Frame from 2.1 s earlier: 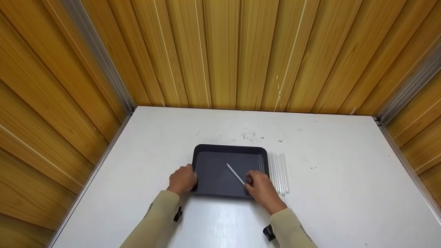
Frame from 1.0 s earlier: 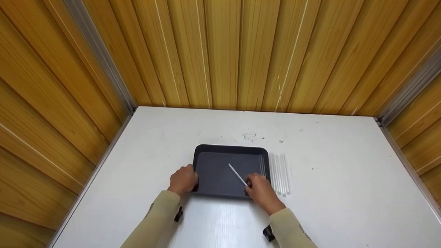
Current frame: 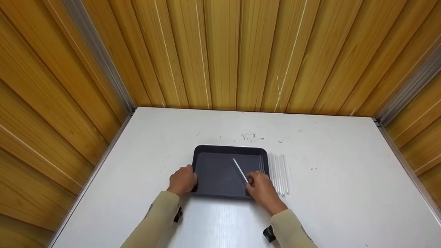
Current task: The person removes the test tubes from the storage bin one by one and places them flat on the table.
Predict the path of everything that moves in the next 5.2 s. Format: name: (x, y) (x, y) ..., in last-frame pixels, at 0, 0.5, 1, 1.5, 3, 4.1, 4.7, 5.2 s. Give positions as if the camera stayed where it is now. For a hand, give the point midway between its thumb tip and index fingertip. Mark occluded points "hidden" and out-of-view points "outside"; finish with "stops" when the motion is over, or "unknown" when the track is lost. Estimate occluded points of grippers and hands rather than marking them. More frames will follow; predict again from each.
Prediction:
thin whitish test tube: (242, 172) (244, 171) (248, 169) (251, 167) (263, 164) (273, 165) (280, 168) (284, 169)
right hand: (250, 184) (253, 183) (256, 180) (258, 178) (268, 173) (279, 173) (285, 175) (288, 177)

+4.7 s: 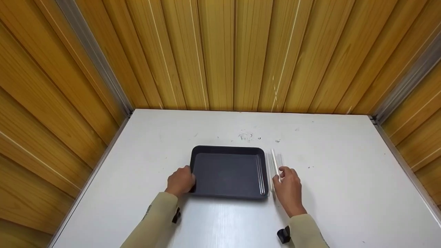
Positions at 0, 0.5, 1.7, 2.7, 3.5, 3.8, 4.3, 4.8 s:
thin whitish test tube: (276, 167) (281, 168) (287, 171) stops
right hand: (282, 174) (285, 175) (291, 175) (286, 172) (276, 171) (273, 172) (267, 172) (260, 172)

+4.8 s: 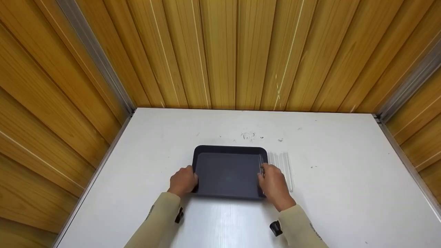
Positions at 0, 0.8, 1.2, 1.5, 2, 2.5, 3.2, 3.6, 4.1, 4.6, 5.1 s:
clear glass test tube: (262, 172) (262, 171) (262, 170) (259, 170) (256, 169) (256, 166) (260, 163) (262, 163) (266, 163) (270, 162) (278, 163)
right hand: (263, 172) (256, 178) (258, 176) (259, 178) (258, 179) (258, 177) (261, 173) (263, 172) (268, 170) (273, 170) (281, 170)

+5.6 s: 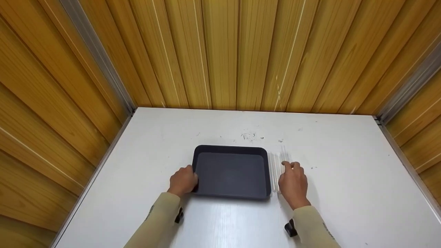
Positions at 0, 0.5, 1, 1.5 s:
clear glass test tube: (286, 163) (292, 164) (295, 169) (295, 170)
right hand: (287, 170) (294, 171) (297, 175) (298, 178)

